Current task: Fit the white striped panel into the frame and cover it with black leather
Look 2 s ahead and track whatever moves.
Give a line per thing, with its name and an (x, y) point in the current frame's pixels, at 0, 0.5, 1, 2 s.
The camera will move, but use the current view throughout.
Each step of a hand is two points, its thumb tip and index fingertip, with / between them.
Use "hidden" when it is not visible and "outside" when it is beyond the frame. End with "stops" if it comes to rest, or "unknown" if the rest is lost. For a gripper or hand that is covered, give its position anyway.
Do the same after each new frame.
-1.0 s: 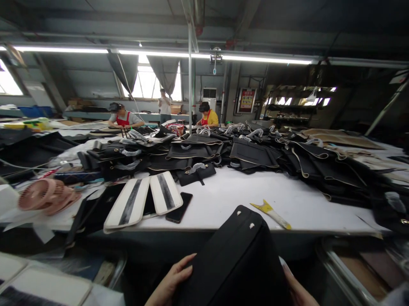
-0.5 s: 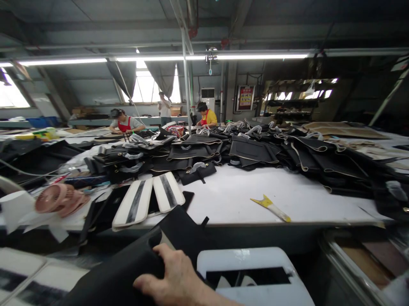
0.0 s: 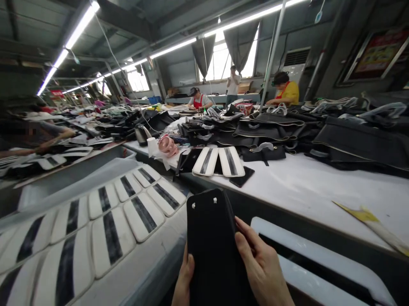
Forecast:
black leather bag with metal studs: (214, 251) (198, 269) (225, 281) (200, 288)
right hand: (238, 235)/(234, 218) (221, 246)/(220, 223) (243, 246)/(243, 252) (241, 305)/(238, 272)

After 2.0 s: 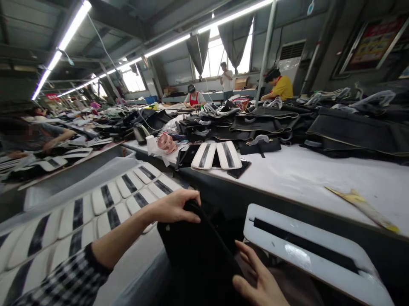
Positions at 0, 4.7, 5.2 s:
left hand: (200, 219)/(197, 209) (286, 142)/(288, 147) unknown
right hand: (235, 272)/(234, 248) (385, 191)/(370, 196) (324, 138)/(316, 141)

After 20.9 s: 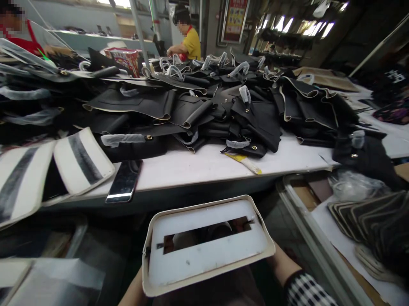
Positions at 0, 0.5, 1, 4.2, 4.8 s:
white slotted frame: (208, 241) (206, 242) (217, 239) hidden hidden
white panel with black stripe: (18, 183) (18, 183) (18, 183) outside outside
black leather bag shell with cream edging: (211, 276) (210, 273) (218, 271) hidden hidden
right hand: (245, 219)/(242, 226) (257, 211)/(244, 217) (256, 223)/(259, 225) (97, 204)/(95, 201) (65, 190)/(71, 179)

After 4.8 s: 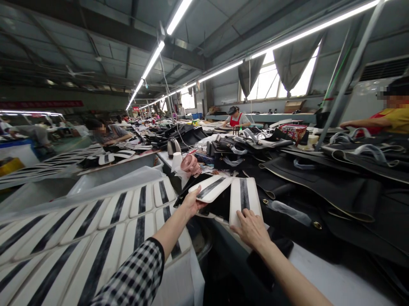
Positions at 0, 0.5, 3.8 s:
right hand: (233, 225)/(237, 217) (233, 207)/(235, 209) unknown

